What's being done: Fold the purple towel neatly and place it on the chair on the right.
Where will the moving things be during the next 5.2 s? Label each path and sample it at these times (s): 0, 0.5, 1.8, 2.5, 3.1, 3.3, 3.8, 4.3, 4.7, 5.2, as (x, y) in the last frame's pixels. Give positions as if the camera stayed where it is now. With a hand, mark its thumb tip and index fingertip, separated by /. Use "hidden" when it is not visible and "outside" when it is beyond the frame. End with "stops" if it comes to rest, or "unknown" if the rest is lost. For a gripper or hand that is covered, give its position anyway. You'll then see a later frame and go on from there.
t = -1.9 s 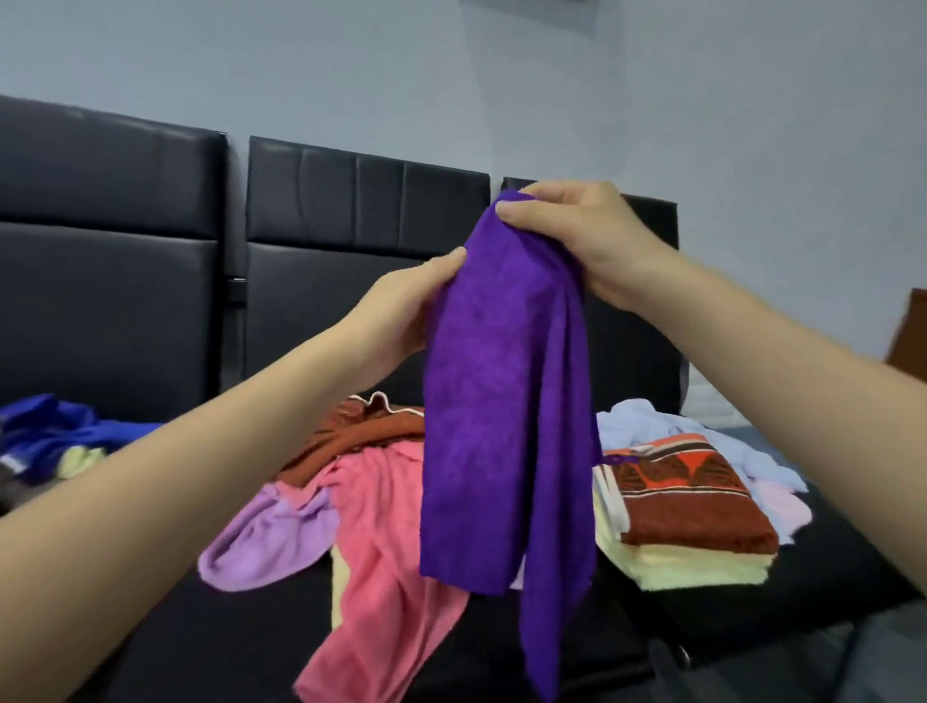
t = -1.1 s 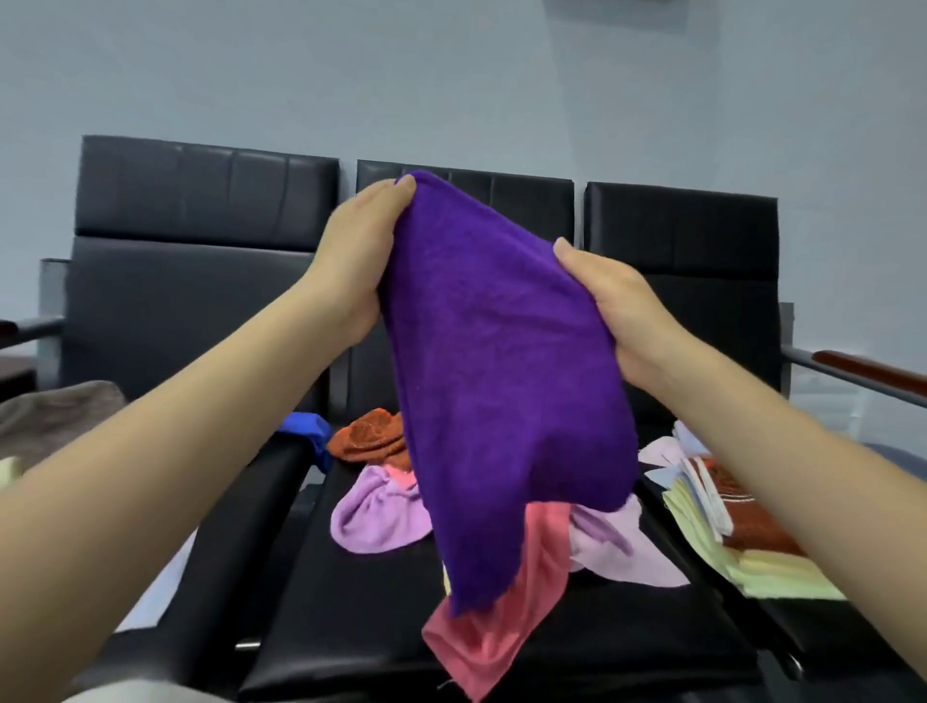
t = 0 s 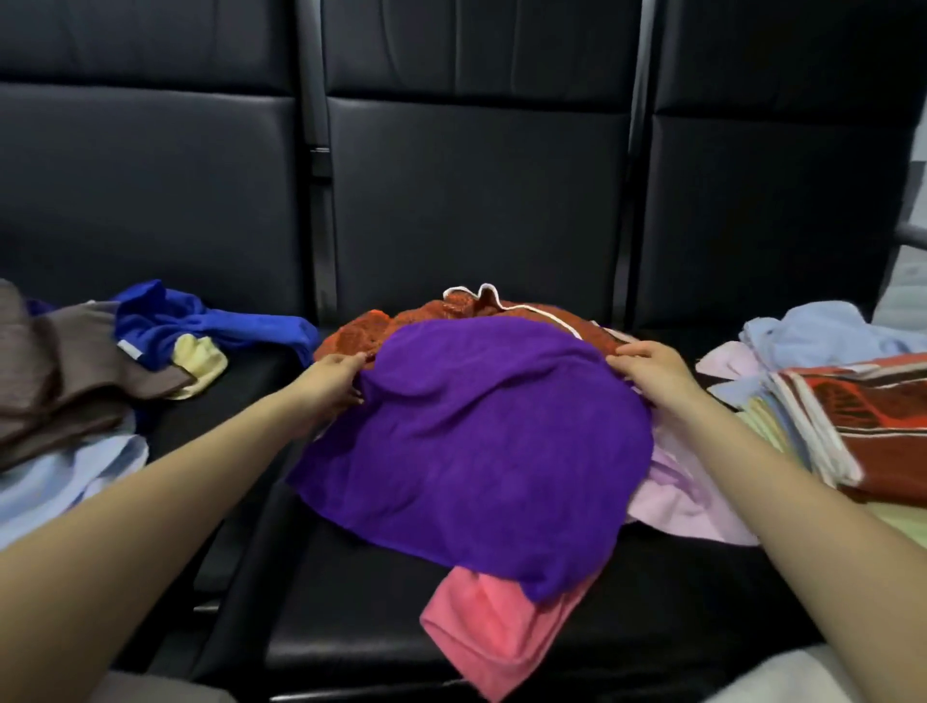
purple towel: (485, 446) (476, 432) (500, 435) (519, 519) (502, 478) (506, 464) (509, 465) (511, 468) (509, 472) (519, 474)
left hand: (364, 358)/(376, 377) (388, 413)/(357, 432) (516, 482)/(507, 472) (412, 524)/(382, 560) (396, 400)/(397, 415) (390, 389)/(388, 400) (373, 413)/(367, 395) (473, 528)/(453, 492) (379, 448)/(352, 411) (360, 411)/(353, 387)
right hand: (607, 362)/(607, 358) (492, 498)/(513, 493) (626, 519)/(657, 542) (693, 533)/(676, 559) (680, 381)/(662, 395) (658, 370)/(648, 395) (656, 440)/(699, 475) (693, 535)/(719, 554) (650, 470)/(657, 488) (650, 452)/(633, 435)

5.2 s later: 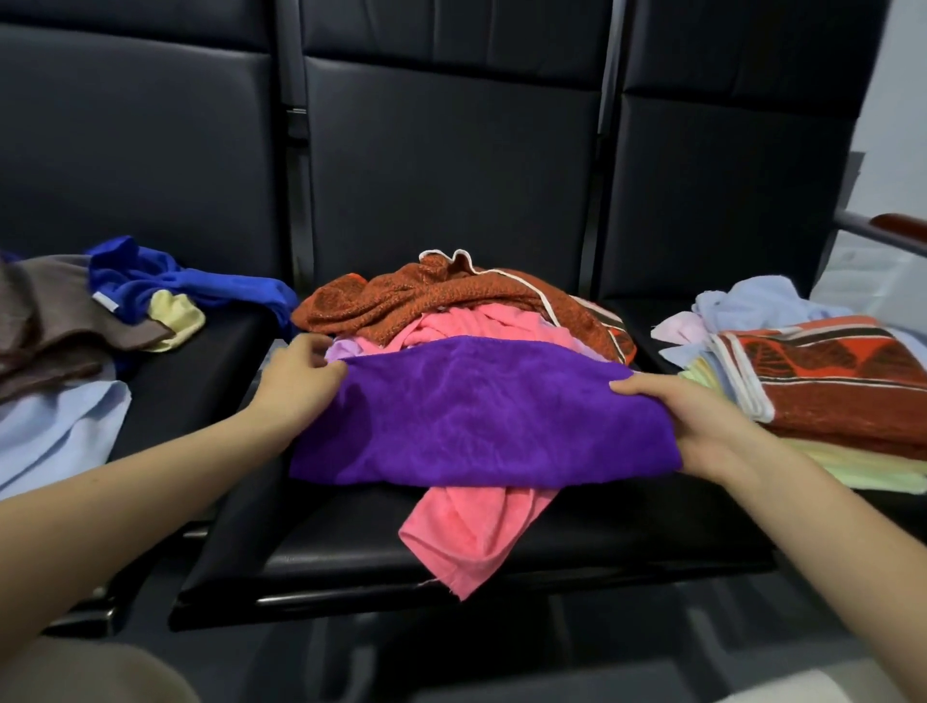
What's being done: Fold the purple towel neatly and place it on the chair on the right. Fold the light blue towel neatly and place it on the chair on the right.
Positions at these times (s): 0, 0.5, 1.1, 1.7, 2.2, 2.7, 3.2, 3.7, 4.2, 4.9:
purple towel: (485, 416) (449, 416) (403, 397) (391, 422) (540, 350) (879, 301) (869, 366) (851, 372) (852, 370) (875, 367)
light blue towel: (910, 345) (910, 345) (910, 345) (910, 345) (910, 345) (910, 345) (910, 345) outside outside outside
left hand: (339, 360)/(332, 340) (410, 336)/(447, 375) (384, 298)/(401, 321) (368, 403)/(339, 399) (474, 309)/(484, 313) (791, 280)/(791, 299) (801, 336)/(747, 310) (773, 336)/(737, 326) (768, 335)/(729, 329) (751, 305)/(743, 314)
right hand: (599, 392)/(586, 381) (472, 363)/(467, 358) (455, 368)/(494, 383) (405, 403)/(429, 410) (549, 306)/(537, 300) (860, 262)/(845, 259) (881, 313)/(888, 342) (821, 324)/(821, 327) outside outside

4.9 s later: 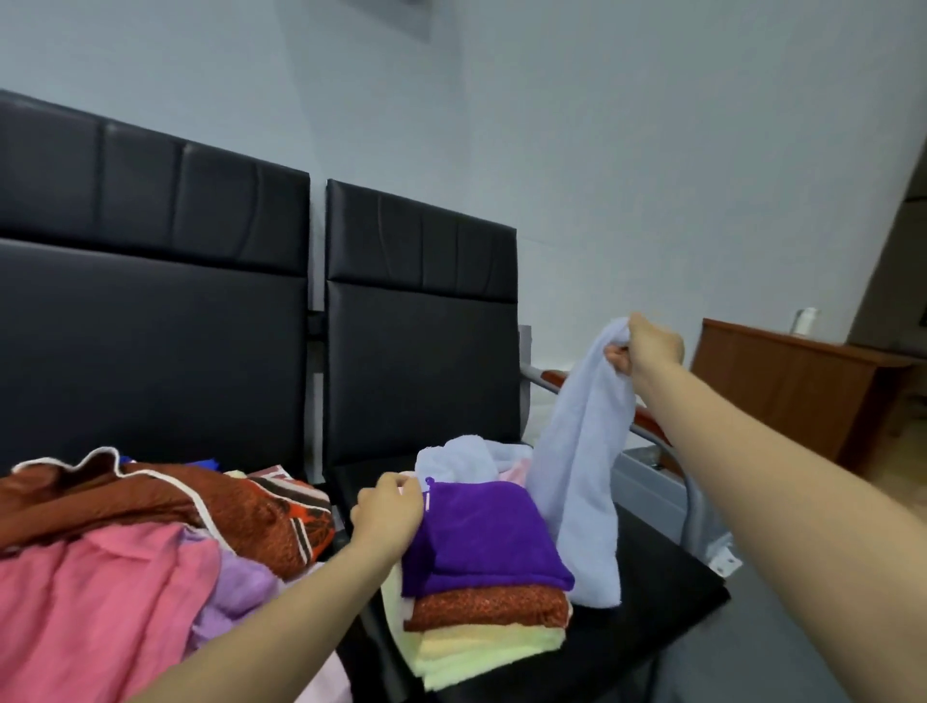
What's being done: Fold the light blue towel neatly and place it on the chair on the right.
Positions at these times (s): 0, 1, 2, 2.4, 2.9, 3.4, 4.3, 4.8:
purple towel: (485, 536) (397, 557) stops
light blue towel: (582, 464) outside outside outside outside outside outside outside
left hand: (406, 479)/(411, 484) outside outside outside outside outside outside outside
right hand: (625, 326)/(615, 333) (190, 280)/(160, 310) (153, 576)/(152, 597) (217, 492)/(199, 520) (184, 603)/(192, 627) (106, 586)/(113, 607) (52, 576)/(60, 576) outside/(47, 691)

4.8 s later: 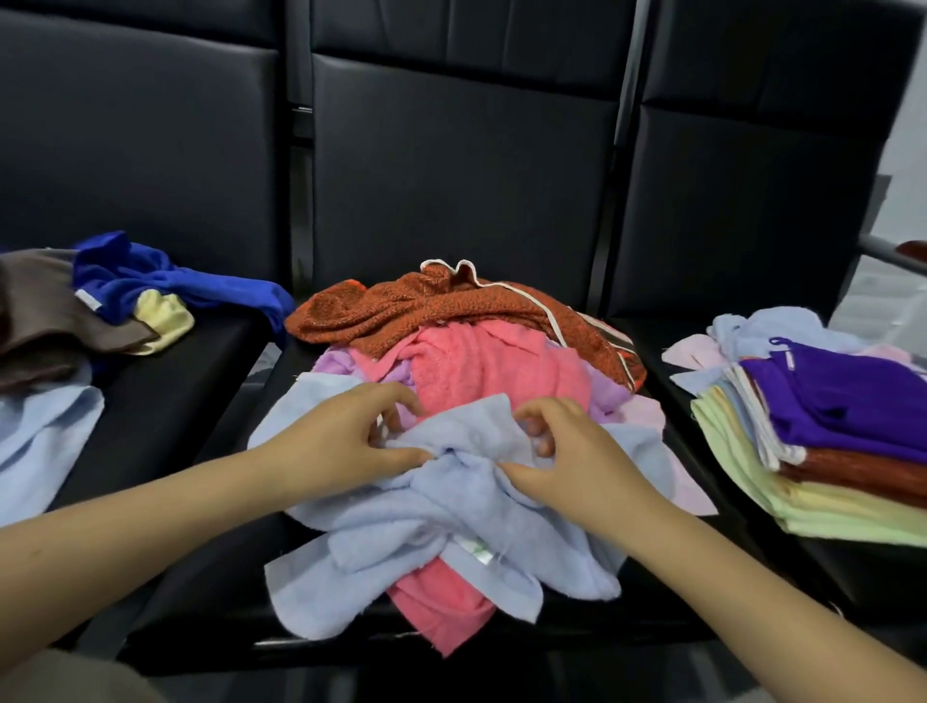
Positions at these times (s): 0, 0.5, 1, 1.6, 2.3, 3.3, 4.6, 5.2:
light blue towel: (452, 507) (480, 455) (494, 379) (462, 420) (473, 413) (472, 399) (493, 402) (481, 395)
left hand: (437, 453)/(424, 418) (439, 409)/(382, 410) (364, 236)/(340, 245) (408, 346)/(387, 367) (420, 300)/(422, 335) (430, 499)/(432, 461) (380, 322)/(355, 359) (359, 334)/(355, 354)
right hand: (490, 461)/(509, 424) (595, 294)/(557, 292) (643, 201)/(629, 209) (613, 356)/(612, 355) (571, 326)/(573, 359) (485, 455)/(482, 478) (619, 334)/(621, 341) (585, 342)/(589, 356)

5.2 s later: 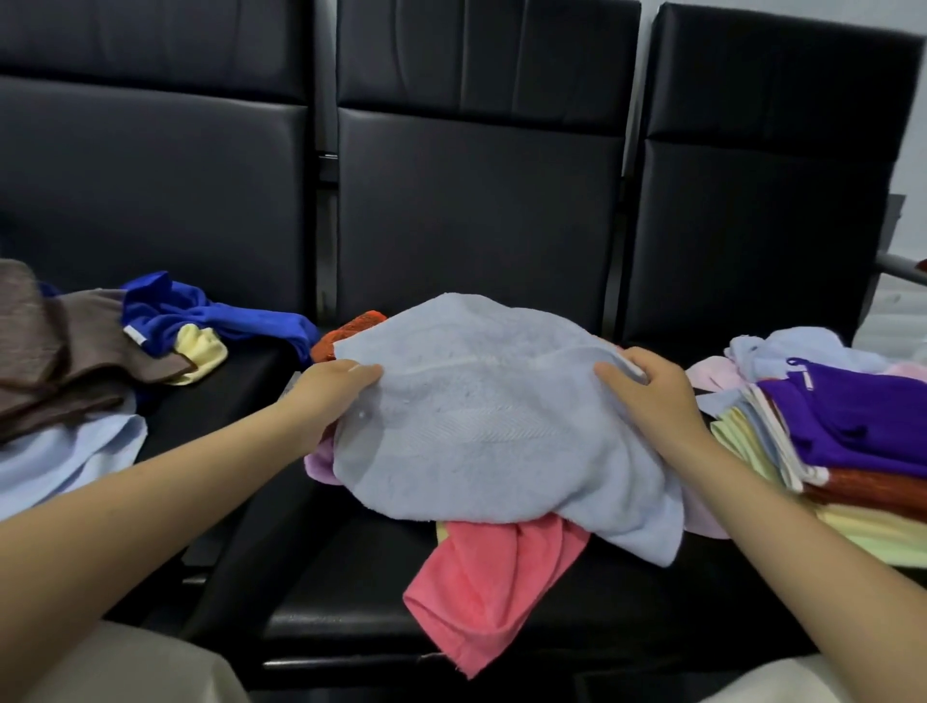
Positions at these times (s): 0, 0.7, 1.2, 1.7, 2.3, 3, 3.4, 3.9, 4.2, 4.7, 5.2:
light blue towel: (500, 420) (508, 442) (523, 477) (508, 463) (488, 463) (502, 456) (510, 358) (511, 242) (493, 363) (484, 441) (478, 468)
left hand: (383, 364)/(379, 383) (384, 373)/(393, 385) (376, 388)/(369, 422) (396, 383)/(387, 405) (344, 415)/(337, 435) (373, 397)/(346, 425) (319, 162)/(301, 199) outside (316, 64)/(323, 91) (357, 265)/(369, 274) (382, 331)/(373, 311)
right hand: (599, 367)/(604, 380) (609, 430)/(616, 418) (668, 419)/(664, 419) (632, 371)/(634, 382) (557, 355)/(563, 356) (600, 350)/(593, 361) (718, 193)/(697, 223) outside (715, 129)/(693, 136) (612, 308)/(614, 315) (597, 334)/(602, 321)

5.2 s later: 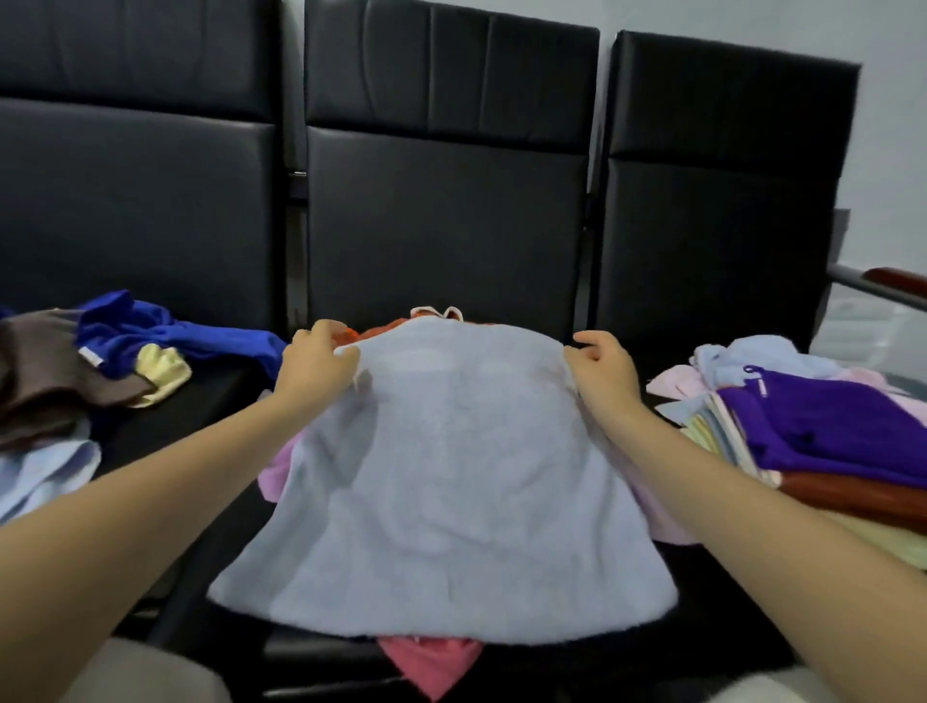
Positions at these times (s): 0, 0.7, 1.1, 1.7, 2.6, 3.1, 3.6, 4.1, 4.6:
light blue towel: (452, 486) (460, 480) (450, 463) (461, 444) (466, 507) (456, 442) (454, 423) stops
left hand: (351, 348)/(343, 328) (439, 612)/(455, 586) (452, 603)/(434, 576) (310, 430)/(301, 455) (312, 540)/(273, 563) (326, 351)/(329, 366) (336, 354)/(343, 366) (339, 381)/(328, 390) (362, 385)/(352, 416)
right hand: (567, 348)/(572, 335) (504, 652)/(502, 604) (503, 550)/(507, 559) (607, 453)/(598, 461) (617, 514)/(615, 535) (585, 365)/(584, 366) (554, 373)/(557, 392) (584, 385)/(584, 376) (575, 402)/(581, 417)

